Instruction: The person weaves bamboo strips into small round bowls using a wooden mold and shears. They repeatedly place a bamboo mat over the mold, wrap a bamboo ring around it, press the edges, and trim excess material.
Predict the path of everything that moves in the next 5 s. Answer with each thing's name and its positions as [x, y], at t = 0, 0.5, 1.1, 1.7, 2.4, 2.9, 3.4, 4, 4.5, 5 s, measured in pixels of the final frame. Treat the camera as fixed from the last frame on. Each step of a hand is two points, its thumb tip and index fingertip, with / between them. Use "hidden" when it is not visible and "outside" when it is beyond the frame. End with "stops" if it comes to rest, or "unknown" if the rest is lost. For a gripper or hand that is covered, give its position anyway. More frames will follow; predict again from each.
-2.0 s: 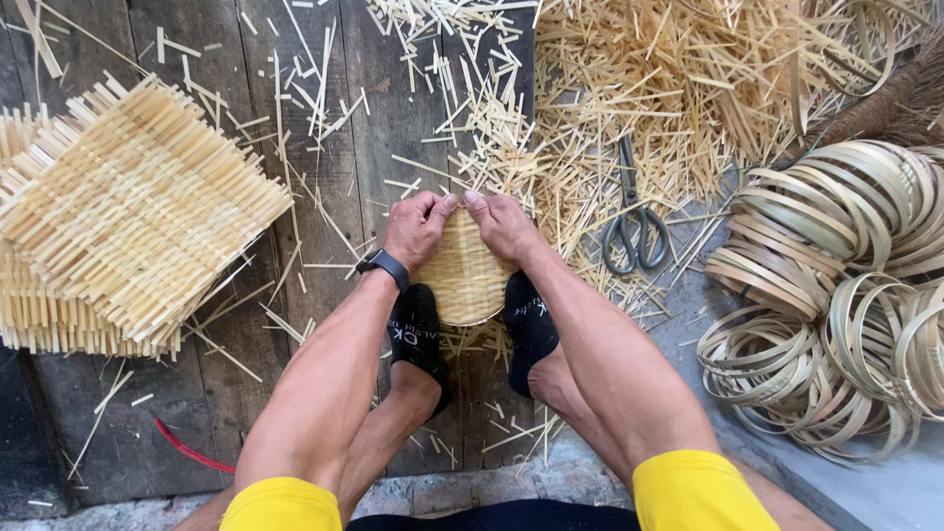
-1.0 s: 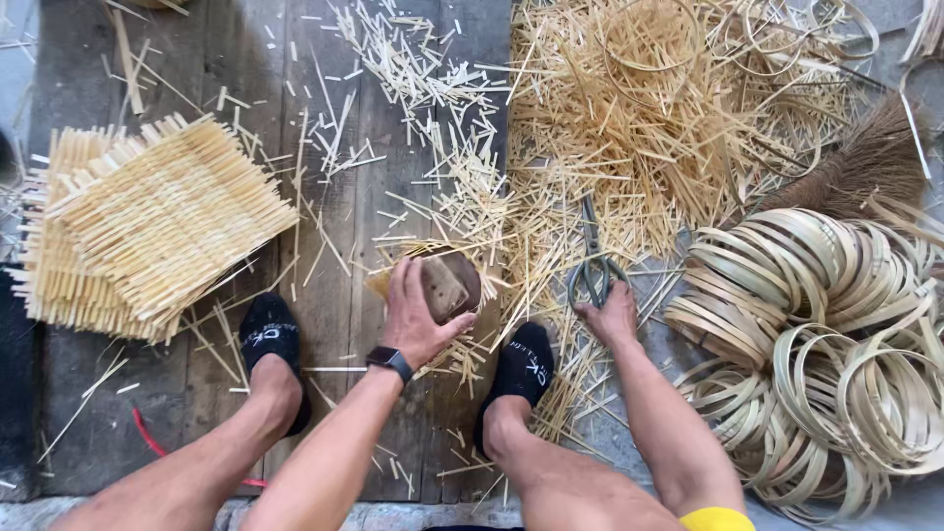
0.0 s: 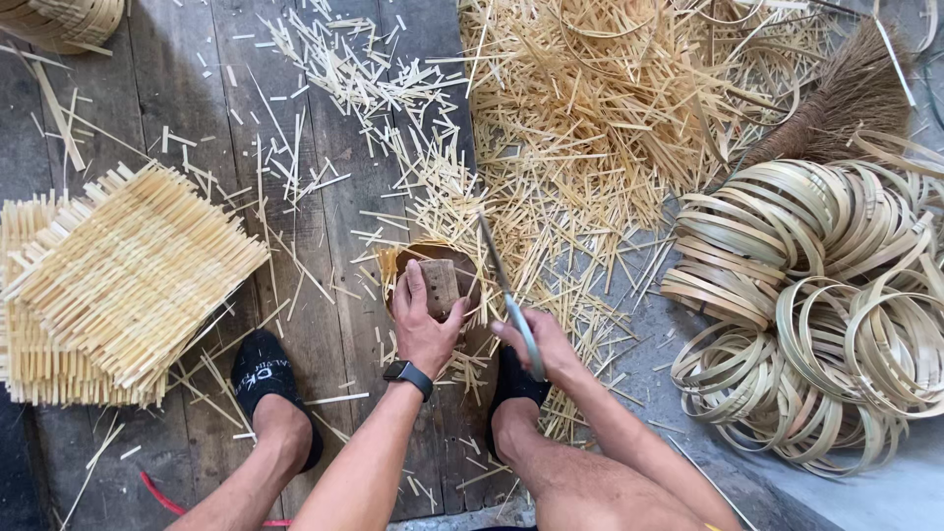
metal shears: [509, 299] [523, 280] [527, 273] [539, 278] [532, 278] [542, 281] [543, 276] [533, 281] [538, 284] [527, 283]
round wooden mold with block handle: [437, 286] [444, 285] [466, 291] [455, 288] [456, 299] [454, 295] [456, 297] [457, 300] [454, 300] [443, 300]
small woven bamboo bowl: [431, 280] [438, 281] [460, 285] [453, 284] [452, 295] [453, 293] [454, 295] [455, 298] [451, 298] [441, 300]
left hand: [462, 305]/[407, 258] [472, 307]/[410, 259] [470, 324]/[453, 253] [469, 330]/[457, 263] [462, 338]/[479, 274] [473, 317]/[435, 256] [454, 328]/[451, 251] [446, 330]/[474, 266] [469, 333]/[470, 264] [459, 337]/[465, 291]
right hand: [494, 328]/[511, 341] [549, 290]/[560, 283] [550, 287]/[563, 279] [558, 284]/[569, 279] [552, 282]/[559, 273] [560, 282]/[568, 275] [552, 291]/[572, 274] [548, 290]/[561, 282] [544, 284]/[561, 278] [534, 294]/[558, 282]

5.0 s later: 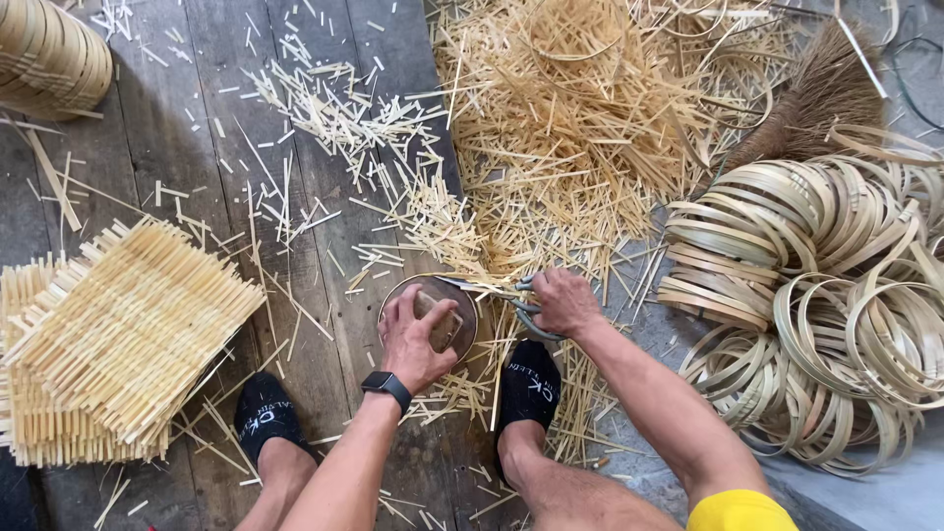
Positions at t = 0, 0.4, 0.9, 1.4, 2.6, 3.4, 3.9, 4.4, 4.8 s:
metal shears: [509, 294] [517, 267] [565, 250] stops
round wooden mold with block handle: [431, 319] [427, 319] [450, 341] [442, 319] [432, 308] [477, 329] [511, 319] [431, 318] [410, 312]
small woven bamboo bowl: [429, 319] [420, 317] [472, 328] [443, 344] [395, 381] [398, 349] [315, 310] outside outside
woven bamboo mat: [140, 327] [140, 327] [140, 327] [140, 327] [140, 327] [140, 327] [140, 327] [140, 327] [36, 364]
left hand: [450, 353]/[452, 307] [447, 339]/[431, 280] [443, 291]/[435, 282] [401, 302]/[393, 302] [397, 328]/[398, 313] [360, 292]/[368, 324] [330, 301]/[344, 303] [394, 310]/[388, 305] [180, 330]/[124, 289]
right hand: [523, 305]/[545, 292] [534, 282]/[547, 276] [473, 310]/[479, 303] [481, 312]/[489, 306] [470, 314]/[478, 295] [485, 339]/[483, 311] [522, 324]/[512, 306] [480, 310]/[449, 303] [450, 322]/[442, 332]

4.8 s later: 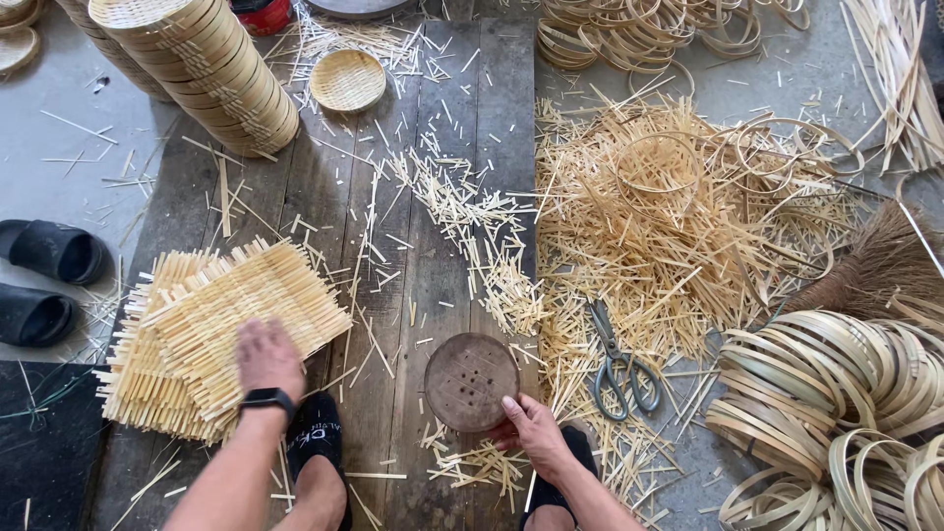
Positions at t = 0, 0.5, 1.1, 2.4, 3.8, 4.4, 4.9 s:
woven bamboo mat: [245, 324] [232, 267] [469, 374] [489, 370] stops
thin bamboo ring: hidden hidden hidden outside outside [515, 378] [501, 397]
left hand: [288, 345]/[270, 301] [229, 292]/[226, 284] [437, 403]/[414, 370] [368, 345]/[344, 335] [501, 346]/[510, 422] [431, 325]/[474, 345] [456, 324]/[456, 349]
right hand: [506, 399]/[495, 408] [533, 399]/[516, 404] [511, 384]/[513, 372] [943, 511]/outside [529, 436]/[537, 435] [567, 362]/[561, 334] [578, 343]/[563, 377]

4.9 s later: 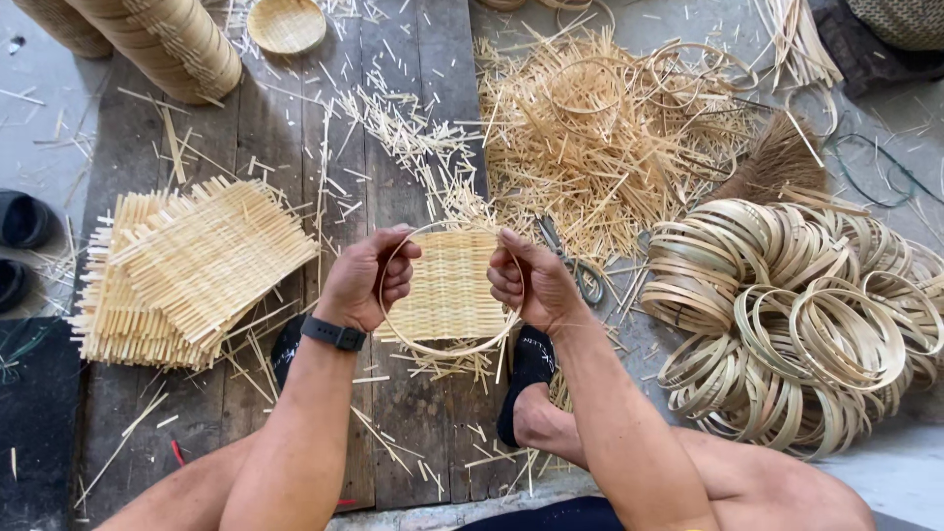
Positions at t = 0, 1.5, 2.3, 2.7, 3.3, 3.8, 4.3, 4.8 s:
woven bamboo mat: [447, 285] [447, 285] [447, 285] [434, 280] [442, 266] [444, 281] [440, 291] [435, 288]
thin bamboo ring: [450, 289] [434, 300] [438, 300] [435, 294] [440, 279] [444, 290] [440, 299] [432, 295]
left hand: [400, 229]/[404, 251] [394, 299]/[388, 292] [396, 299]/[389, 294] [409, 265]/[405, 255] [437, 237]/[436, 242] [439, 245]/[433, 256] [437, 247]/[429, 263] [445, 253]/[428, 261]
right hand: [513, 232]/[503, 264] [479, 289]/[480, 283] [481, 287]/[484, 283] [440, 308]/[454, 256] [436, 287]/[438, 260] [451, 247]/[448, 249] [458, 245]/[462, 277] [513, 224]/[522, 230]

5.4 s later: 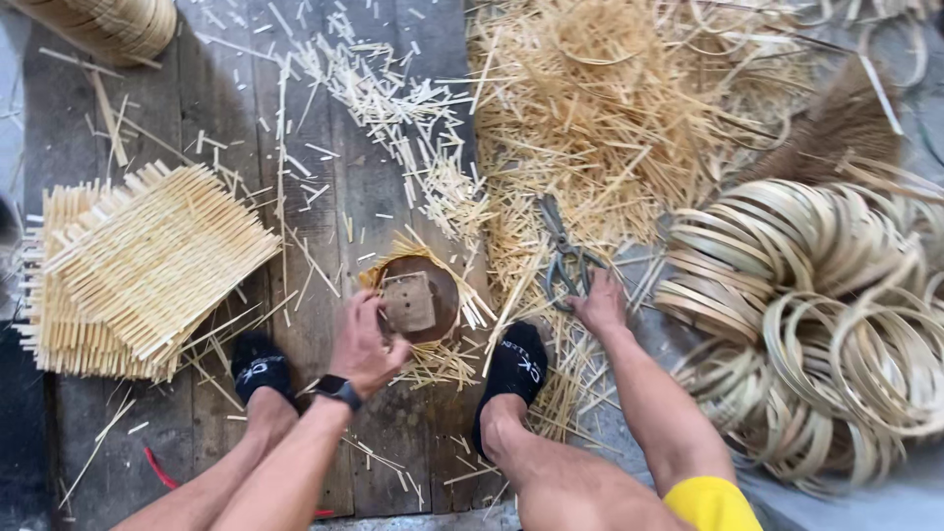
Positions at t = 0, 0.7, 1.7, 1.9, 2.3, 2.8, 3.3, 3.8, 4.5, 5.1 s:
metal shears: [566, 255] [508, 289] [512, 283] [509, 284] [507, 282] [502, 281] [501, 282] [507, 285] [497, 280] [510, 275]
round wooden mold with block handle: [413, 299] [431, 286] [444, 292] [444, 295] [435, 295] [435, 297] [440, 304] [435, 297] [442, 301] [433, 301]
woven bamboo mat: [416, 294] [428, 280] [440, 288] [440, 291] [434, 292] [434, 293] [435, 300] [431, 294] [441, 298] [432, 300]
thin bamboo ring: [415, 298] [429, 285] [441, 291] [441, 294] [434, 293] [433, 295] [437, 301] [431, 295] [441, 298] [432, 300]
left hand: [395, 340]/[379, 305] [457, 305]/[402, 261] [450, 322]/[437, 260] [444, 324]/[440, 261] [468, 308]/[436, 264] [459, 331]/[464, 286] [444, 347]/[468, 306] [448, 329]/[433, 268] [466, 331]/[463, 287] [446, 343]/[462, 308]
right hand: [569, 299]/[594, 273] [516, 315]/[543, 296] [537, 291]/[548, 287] [525, 297]/[545, 286] [529, 298]/[546, 285] [525, 302]/[544, 286] [528, 292]/[536, 288] [533, 293]/[544, 291] [530, 294]/[539, 282] [531, 284]/[547, 285]

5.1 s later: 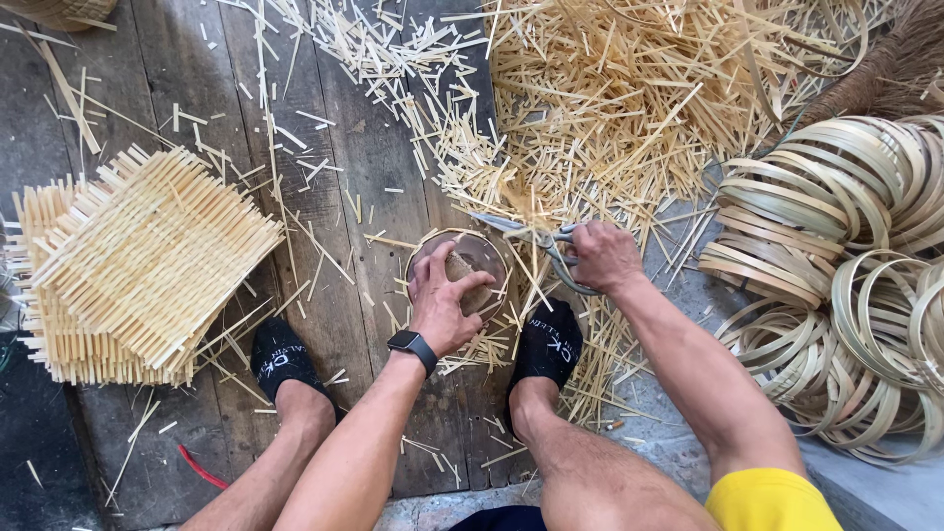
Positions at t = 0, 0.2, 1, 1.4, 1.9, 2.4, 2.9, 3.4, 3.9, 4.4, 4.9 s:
metal shears: [543, 239] [522, 243] [597, 218] stops
round wooden mold with block handle: [457, 273] [463, 277] [482, 288] [474, 277] [470, 282] [456, 262] [480, 274] [475, 270] [563, 270] [452, 263] [430, 276]
woven bamboo mat: [456, 273] [461, 275] [483, 271] [474, 273] [470, 282] [456, 262] [463, 261] [453, 255] [352, 170] hidden hidden
thin bamboo ring: [456, 273] [461, 275] [483, 271] [474, 273] [470, 282] [456, 262] [463, 261] [453, 255] [352, 170] hidden hidden
left hand: [473, 319]/[490, 281] [470, 325]/[496, 294] [471, 241]/[468, 230] [438, 224]/[426, 215] [430, 275]/[419, 270] [440, 295]/[446, 294] [449, 273]/[445, 259] [421, 235]/[431, 237] [342, 232]/[354, 236] [425, 270]/[418, 260] [217, 275]/[177, 241]
right hand: [565, 244]/[584, 245] [557, 255]/[573, 236] [509, 259]/[510, 246] [510, 256]/[522, 245] [513, 272]/[515, 274] [496, 282]/[496, 284] [479, 283]/[490, 264] [471, 285]/[483, 264] [579, 275]/[552, 260] [511, 270]/[484, 250] [472, 295]/[463, 293]

